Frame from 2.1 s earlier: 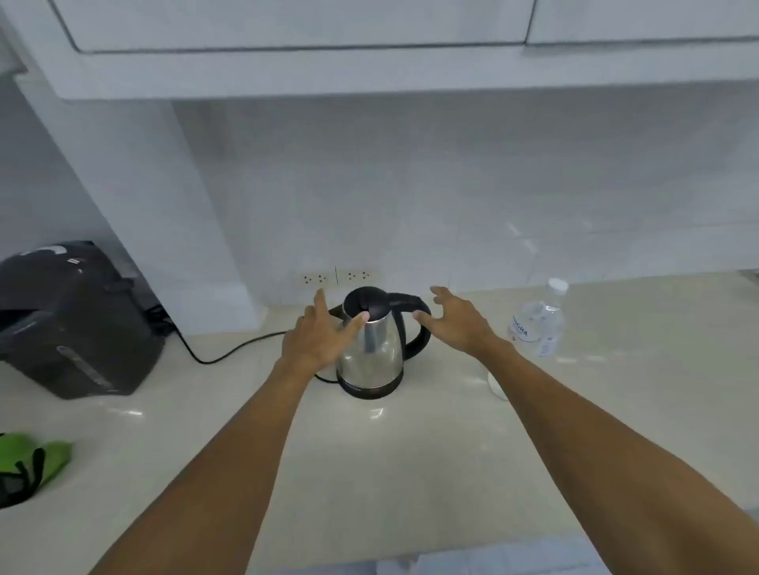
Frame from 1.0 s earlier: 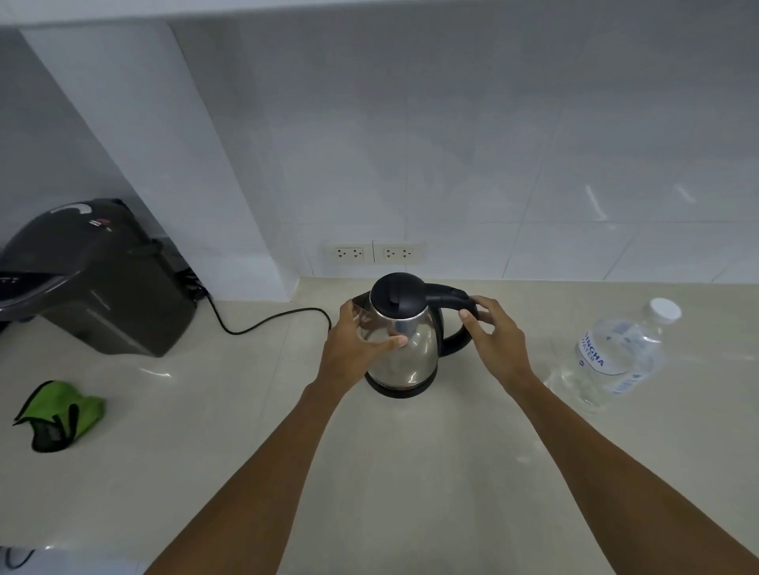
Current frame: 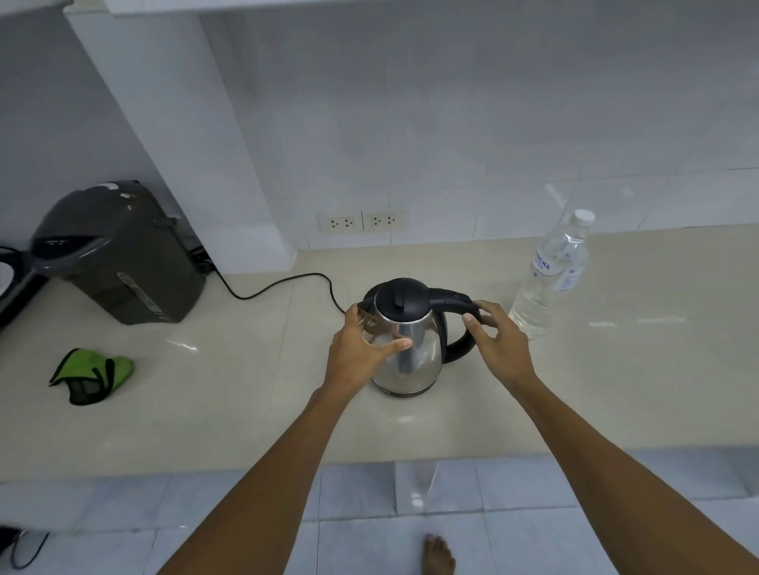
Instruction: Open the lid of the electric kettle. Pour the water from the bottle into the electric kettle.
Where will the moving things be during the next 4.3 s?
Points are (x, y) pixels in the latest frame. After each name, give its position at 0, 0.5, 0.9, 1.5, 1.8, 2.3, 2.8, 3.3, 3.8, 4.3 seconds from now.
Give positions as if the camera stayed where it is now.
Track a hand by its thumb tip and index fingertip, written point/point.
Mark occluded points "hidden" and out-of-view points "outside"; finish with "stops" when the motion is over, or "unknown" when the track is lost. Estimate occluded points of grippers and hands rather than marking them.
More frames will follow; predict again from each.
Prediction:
stainless steel electric kettle with black lid and handle: (406, 343) (407, 366) stops
left hand: (411, 341)/(372, 306) (413, 367)/(372, 332) (413, 366)/(371, 330) (413, 365)/(376, 334) (413, 364)/(372, 332) (411, 367)/(372, 333) (411, 367)/(375, 335) (410, 370)/(374, 337) (409, 372)/(376, 337) (410, 371)/(368, 332)
right hand: (468, 316)/(471, 303) (470, 340)/(472, 327) (470, 338)/(470, 324) (388, 316)/(406, 291) (395, 317)/(407, 296) (401, 308)/(406, 294) (419, 293)/(416, 281) (470, 289)/(451, 285) (482, 305)/(463, 309) (498, 309)/(479, 308)

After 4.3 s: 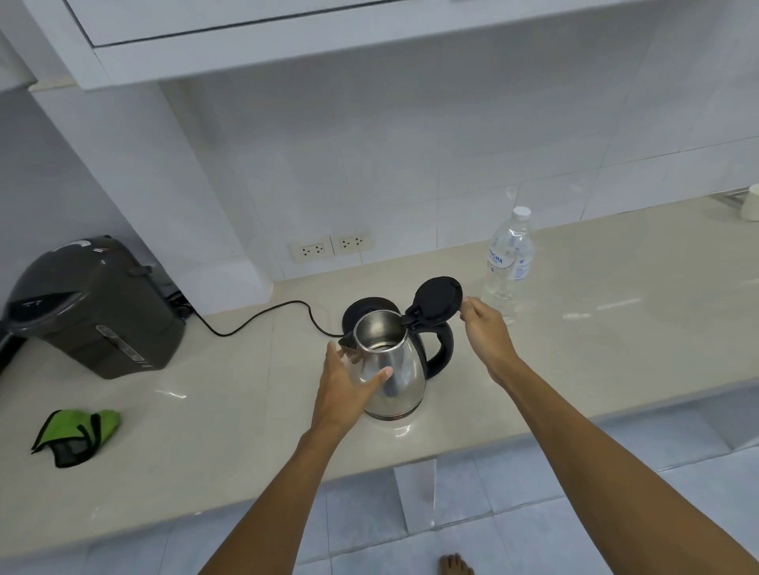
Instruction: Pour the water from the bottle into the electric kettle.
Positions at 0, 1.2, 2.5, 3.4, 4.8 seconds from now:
clear plastic water bottle: (506, 264) (512, 261) (541, 288) (374, 411) (284, 387)
white bottle cap: (522, 212) (523, 209) (564, 201) hidden (401, 268)
left hand: (391, 370)/(348, 342) (546, 267)/(494, 251) (564, 291)/(526, 261) (407, 433)/(380, 376) (305, 399)/(288, 344)
right hand: (460, 301)/(444, 304) (524, 213)/(524, 203) (542, 196)/(569, 198) (401, 305)/(433, 326) (405, 275)/(387, 269)

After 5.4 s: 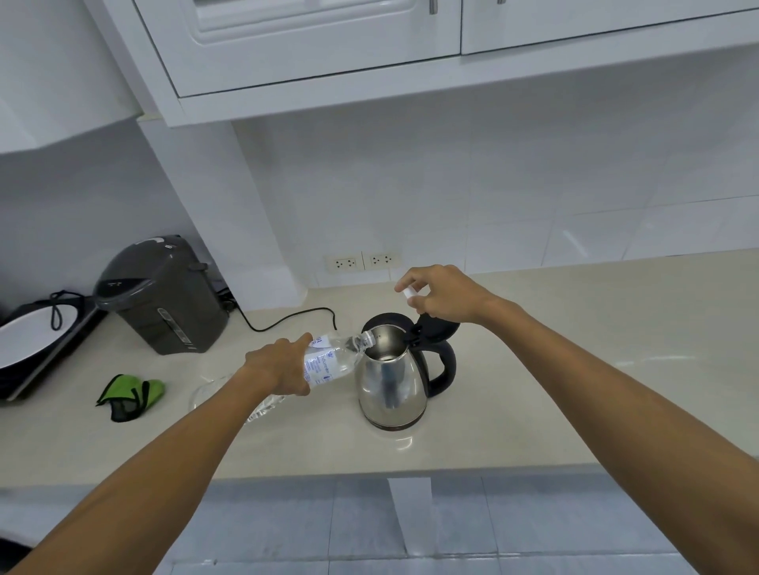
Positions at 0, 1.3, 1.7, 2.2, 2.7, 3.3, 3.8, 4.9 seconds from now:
clear plastic water bottle: (291, 373) (284, 372) (283, 372) (284, 373) (296, 374) (319, 374) (327, 375) (315, 386)
white bottle cap: (409, 293) (401, 293) (400, 292) (398, 295) (390, 299) (367, 293) (361, 294) (330, 304)
left hand: (307, 388)/(306, 338) (302, 387)/(303, 338) (301, 386)/(303, 337) (301, 389)/(303, 338) (310, 390)/(309, 339) (339, 383)/(329, 345) (347, 387)/(337, 346) (331, 407)/(339, 350)
right hand: (413, 299)/(399, 291) (406, 300)/(391, 293) (404, 300)/(389, 291) (403, 303)/(387, 295) (394, 308)/(382, 296) (380, 299)/(367, 293) (377, 299)/(357, 290) (342, 315)/(333, 300)

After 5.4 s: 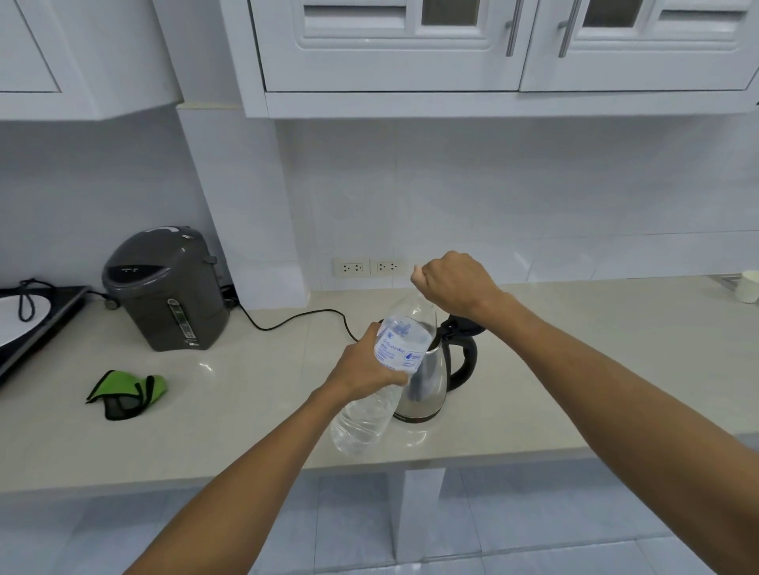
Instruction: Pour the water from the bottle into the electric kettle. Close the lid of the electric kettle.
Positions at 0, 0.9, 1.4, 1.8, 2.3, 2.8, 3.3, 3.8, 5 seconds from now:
clear plastic water bottle: (387, 370) (553, 349) (539, 313) stops
white bottle cap: (483, 288) (585, 292) (559, 269) (546, 267) (551, 270) stops
left hand: (407, 379)/(393, 340) (580, 370)/(546, 331) (561, 322)/(532, 297) (552, 321)/(520, 298) (554, 346)/(520, 321) (509, 393)/(482, 356) (427, 360)/(410, 328) (427, 356)/(393, 323) (424, 359)/(392, 329)
right hand: (440, 278)/(441, 286) (553, 317)/(569, 304) (542, 290)/(555, 279) (534, 287)/(541, 277) (544, 296)/(560, 277) (521, 339)/(541, 317) (473, 335)/(489, 304) (460, 325)/(462, 287) (419, 353)/(404, 316)

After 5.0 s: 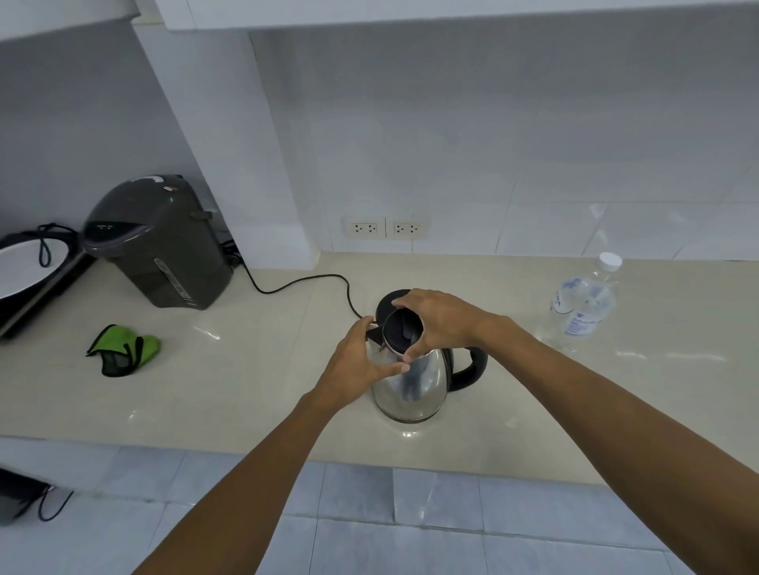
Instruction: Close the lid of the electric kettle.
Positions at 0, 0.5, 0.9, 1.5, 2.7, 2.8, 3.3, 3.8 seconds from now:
stainless steel electric kettle with black lid and handle: (407, 371) (408, 371) (412, 369) (412, 371) (409, 290) (409, 291) stops
left hand: (410, 366)/(379, 321) (409, 367)/(375, 318) (406, 367)/(379, 332) (403, 367)/(386, 337) (408, 263)/(390, 246) (408, 265)/(391, 248) (405, 271)/(384, 254) (404, 273)/(380, 258)
right hand: (403, 359)/(396, 306) (403, 360)/(398, 300) (461, 369)/(480, 325) (474, 362)/(478, 352) (463, 263)/(468, 259) (464, 267)/(469, 262) (458, 262)/(462, 266) (461, 245)/(461, 269)

